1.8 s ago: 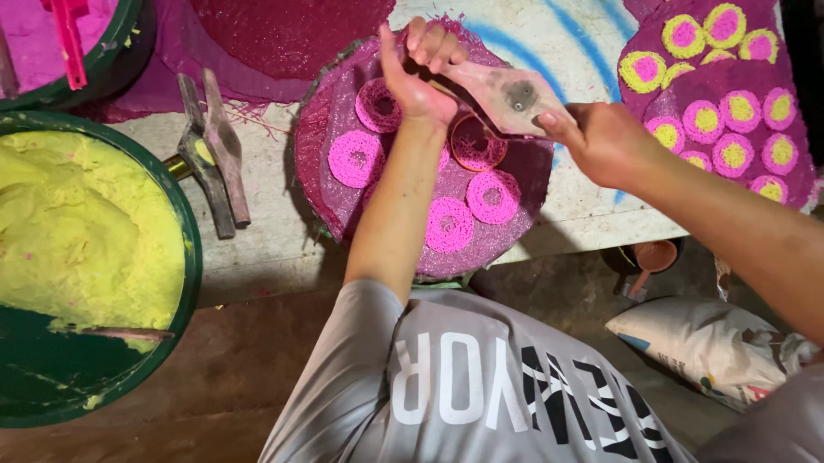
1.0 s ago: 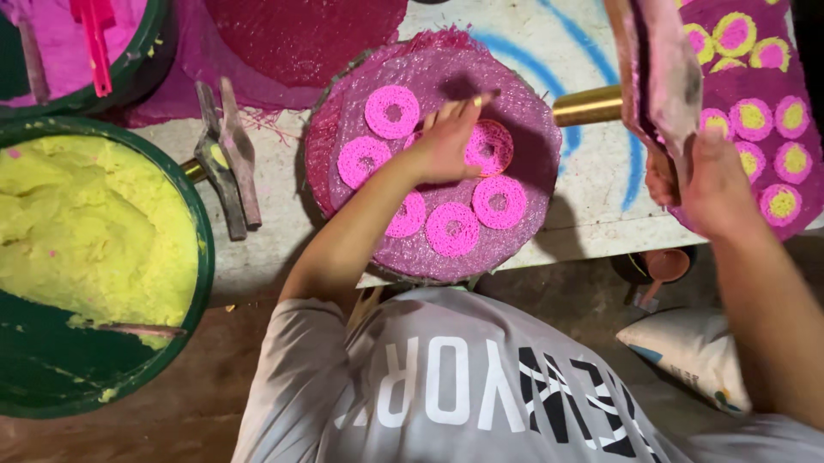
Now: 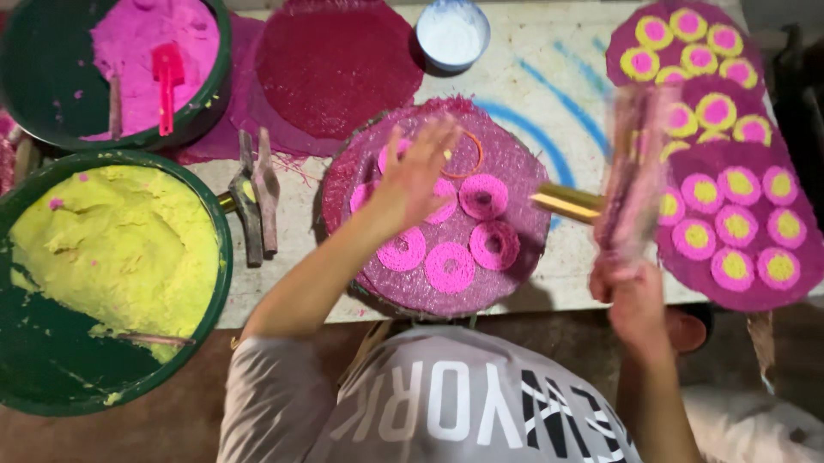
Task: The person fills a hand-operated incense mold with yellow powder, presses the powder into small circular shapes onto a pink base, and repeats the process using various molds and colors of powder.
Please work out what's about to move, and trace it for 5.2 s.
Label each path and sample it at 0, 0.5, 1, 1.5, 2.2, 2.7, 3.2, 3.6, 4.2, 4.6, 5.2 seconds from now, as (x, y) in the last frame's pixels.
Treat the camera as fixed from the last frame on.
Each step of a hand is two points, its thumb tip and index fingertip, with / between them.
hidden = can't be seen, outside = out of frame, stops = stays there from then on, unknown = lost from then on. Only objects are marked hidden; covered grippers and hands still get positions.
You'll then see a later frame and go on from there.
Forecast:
pink-stained wooden press with brass tube: (626, 199) (403, 401) (202, 444) outside outside outside outside (22, 259) outside outside outside
pink-stained wooden stick: (116, 107) (116, 107) (116, 107) (116, 107) (108, 60) (122, 110) (21, 216) (11, 245) outside outside (36, 185)
left hand: (456, 193)/(460, 124) (398, 436)/(418, 378) (184, 425)/(201, 398) outside/(5, 288) (22, 292)/(9, 283) outside (39, 268)/outside (62, 276)/outside (12, 264)/outside outside outside
right hand: (628, 273)/(603, 278) (472, 386)/(442, 311) (237, 449)/(273, 402) outside (153, 59)/(135, 59) (140, 113)/(125, 110) (32, 229)/(22, 218) (19, 246)/(13, 232) outside outside (38, 207)/(21, 188)

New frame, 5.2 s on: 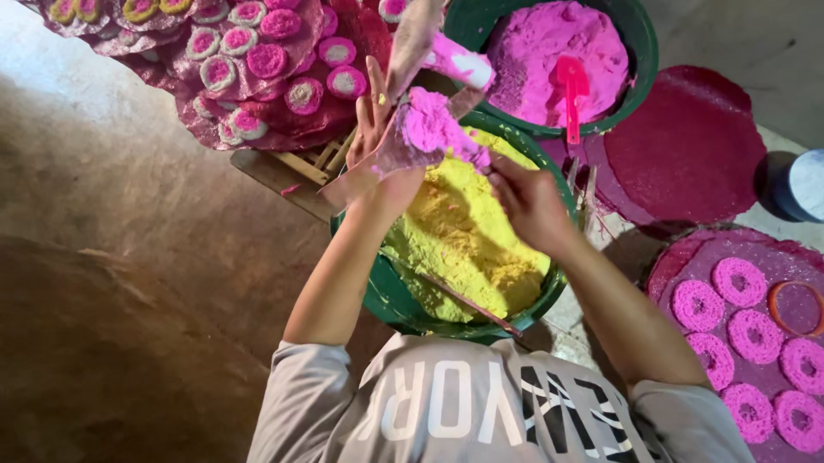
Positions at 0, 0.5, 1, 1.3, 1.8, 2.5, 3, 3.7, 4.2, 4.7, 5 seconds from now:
pink-stained wooden press with brass tube: (412, 113) (360, 102) (641, 317) (703, 421) outside outside (736, 387) outside (771, 364) (717, 332) (742, 328)
thin orange ring: (798, 307) (798, 307) (798, 307) (798, 307) (798, 307) (798, 307) (798, 307) (672, 330) (716, 337) stops
round tray covered with magenta mesh: (753, 341) (753, 341) (753, 341) (753, 341) (735, 371) (671, 335) (753, 370) stops
pink-stained wooden stick: (474, 154) (559, 86) (572, 106) stops
left hand: (417, 137)/(406, 89) (380, 149)/(375, 137) (587, 339)/(578, 302) outside/(702, 419) (752, 377)/(811, 374) (558, 293)/(570, 259) (687, 243)/(770, 249) (638, 351)/(662, 337) (700, 236)/(741, 251) (639, 223)/(659, 235) (666, 223)/(684, 231)
right hand: (491, 181)/(485, 159) (560, 91)/(589, 27) (738, 344)/outside outside/(780, 462) outside outside (787, 446)/(689, 422) outside/(803, 437) outside/(761, 442) (771, 368)/(730, 415) (789, 367)/(761, 406)

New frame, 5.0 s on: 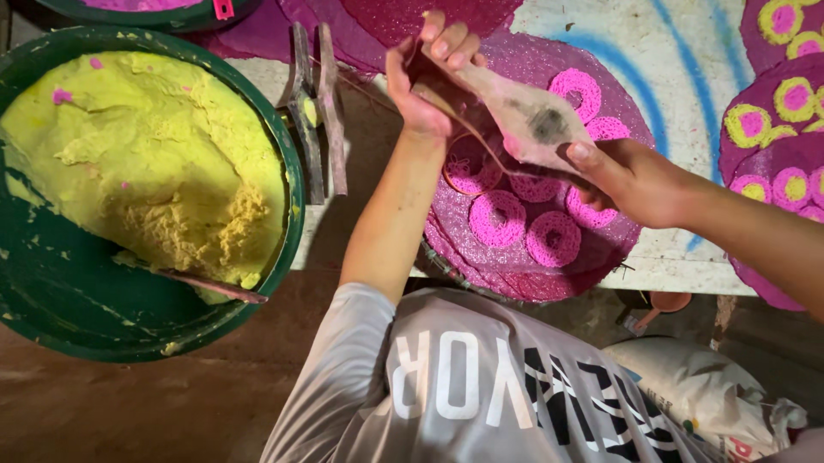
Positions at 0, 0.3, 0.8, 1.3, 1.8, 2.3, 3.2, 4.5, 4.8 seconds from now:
pink-stained wooden press with brass tube: (525, 126) (505, 125) (611, 95) (757, 145) (785, 159) (552, 77) (489, 47) outside outside
thin orange ring: (471, 167) (471, 167) (471, 167) (482, 139) (474, 95) (471, 98) (466, 105) (404, 214) (365, 270)
left hand: (408, 42)/(426, 42) (379, 22)/(405, 34) (470, 73)/(491, 51) (467, 173)/(478, 95) (470, 114)/(461, 32) outside outside (424, 227)/(381, 169) (391, 272)/(340, 237)
right hand: (573, 147)/(577, 187) (549, 150)/(553, 196) (656, 129)/(626, 160) (799, 223)/(684, 192) (801, 246)/(702, 188) (578, 81)/(562, 142) (518, 70)/(528, 89) outside outside

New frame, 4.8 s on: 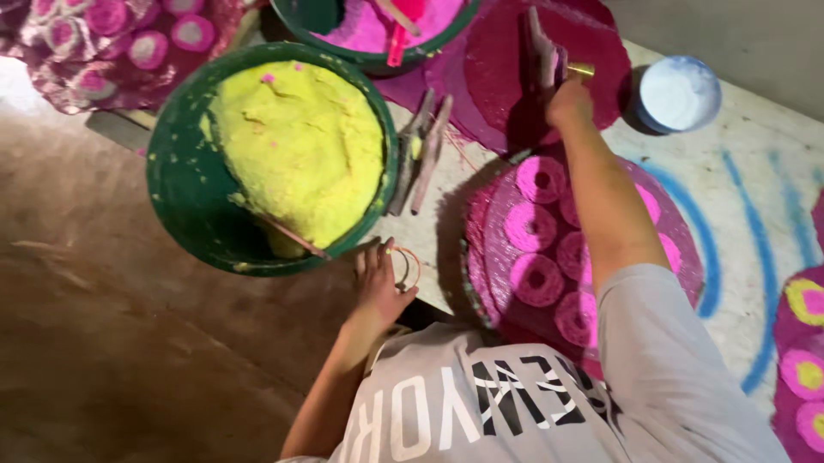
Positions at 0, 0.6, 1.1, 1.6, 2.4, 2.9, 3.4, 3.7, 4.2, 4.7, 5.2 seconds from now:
pink-stained wooden press with brass tube: (551, 67) (532, 69) stops
yellow-stained wooden press with brass tube: (418, 149) (451, 152) (565, 176) (546, 186) (558, 148) (549, 151) (565, 229) (559, 233) (601, 216) (605, 203) (648, 206)
thin orange ring: (399, 269) (379, 210) stops
left hand: (417, 287)/(391, 237) (423, 280)/(406, 226) (453, 151)/(492, 109) (483, 75)/(501, 106) (500, 33)/(513, 65) (501, 33)/(514, 65) (511, 128)/(520, 151) (508, 132)/(516, 156) (559, 106)/(563, 128) (561, 103)/(568, 125) (550, 220)/(567, 187)
right hand: (544, 92)/(569, 78) (452, 178)/(441, 182) (606, 249)/(564, 260) (582, 210)/(572, 246) (590, 174)/(586, 202) (579, 175)/(573, 198) (601, 258)/(595, 299) (595, 261)/(591, 296) (643, 250)/(635, 288) (635, 232)/(636, 253) (672, 254)/(648, 277)

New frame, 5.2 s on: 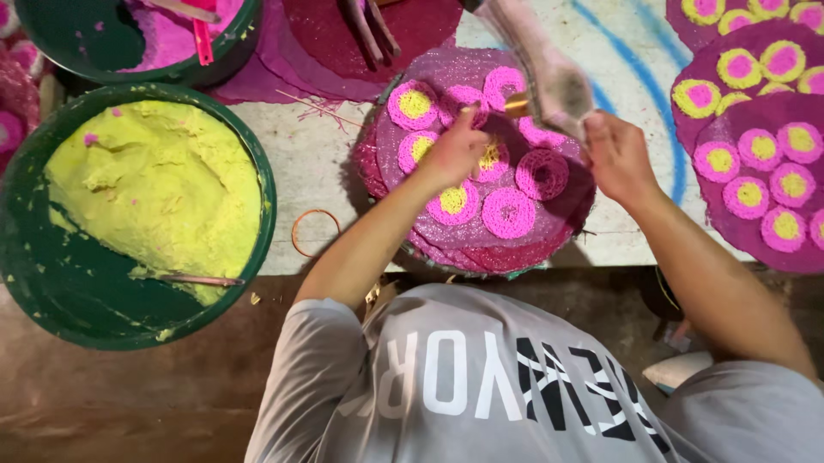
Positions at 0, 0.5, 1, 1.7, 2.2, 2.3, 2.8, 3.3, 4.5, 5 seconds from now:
yellow-stained wooden press with brass tube: (551, 82) (698, 139) (497, 181) (178, 427) (76, 314) (92, 294) (138, 255) outside outside (105, 204)
dark flat stick with yellow dough: (200, 279) (200, 279) (200, 279) (200, 279) (200, 279) (200, 279) (200, 279) (185, 252) (221, 247) (129, 192)
left hand: (475, 141)/(473, 101) (460, 164)/(473, 142) (469, 219)/(472, 151) (171, 413)/(188, 369) (56, 376)/(116, 330) (131, 336)/(151, 308) (156, 307)/(148, 272) (48, 250)/(20, 247) (28, 239)/outside (130, 238)/(65, 177)
right hand: (592, 116)/(584, 146) (698, 205)/(633, 202) (538, 241)/(534, 206) (188, 430)/(228, 369) (112, 208)/(87, 206) (86, 202)/(41, 199) (61, 242)/outside (226, 266)/(221, 241) (251, 253)/(236, 242) (166, 176)/(174, 161)

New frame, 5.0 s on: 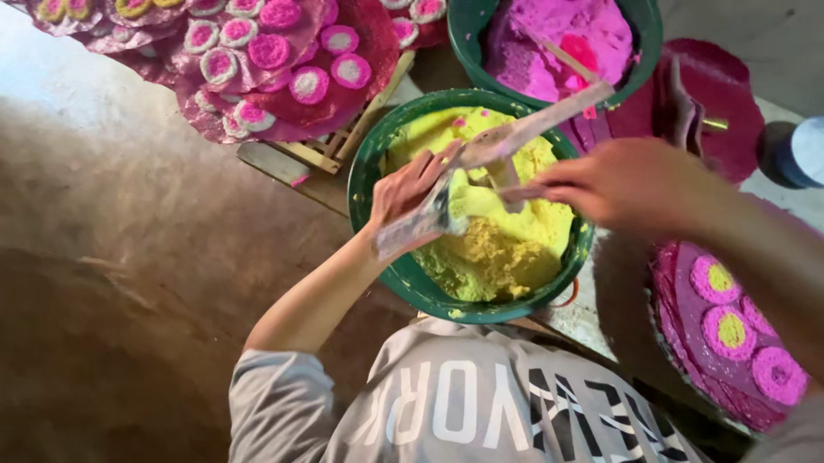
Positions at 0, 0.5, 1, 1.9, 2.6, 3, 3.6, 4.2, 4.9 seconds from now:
yellow-stained wooden press with brass tube: (457, 180) (401, 158) (387, 127) (403, 128) (407, 173) (381, 151) (400, 120) (553, 202) outside
dark flat stick with yellow dough: (518, 193) (530, 178) (462, 164) (492, 192) (506, 184) (500, 178) (464, 174) (532, 211) (669, 285)
left hand: (450, 213)/(451, 145) (422, 179)/(397, 140) (410, 157)/(391, 132) (414, 149)/(409, 115) (417, 197)/(412, 149) (411, 184)/(388, 133) (404, 141)/(401, 100) (516, 257)/(528, 231) (822, 374)/outside
right hand: (563, 202)/(552, 189) (618, 228)/(577, 188) (515, 225)/(499, 187) (524, 213)/(509, 194) (580, 208)/(563, 195) (533, 200)/(526, 182) (476, 193)/(470, 166) (662, 211)/(627, 135) outside

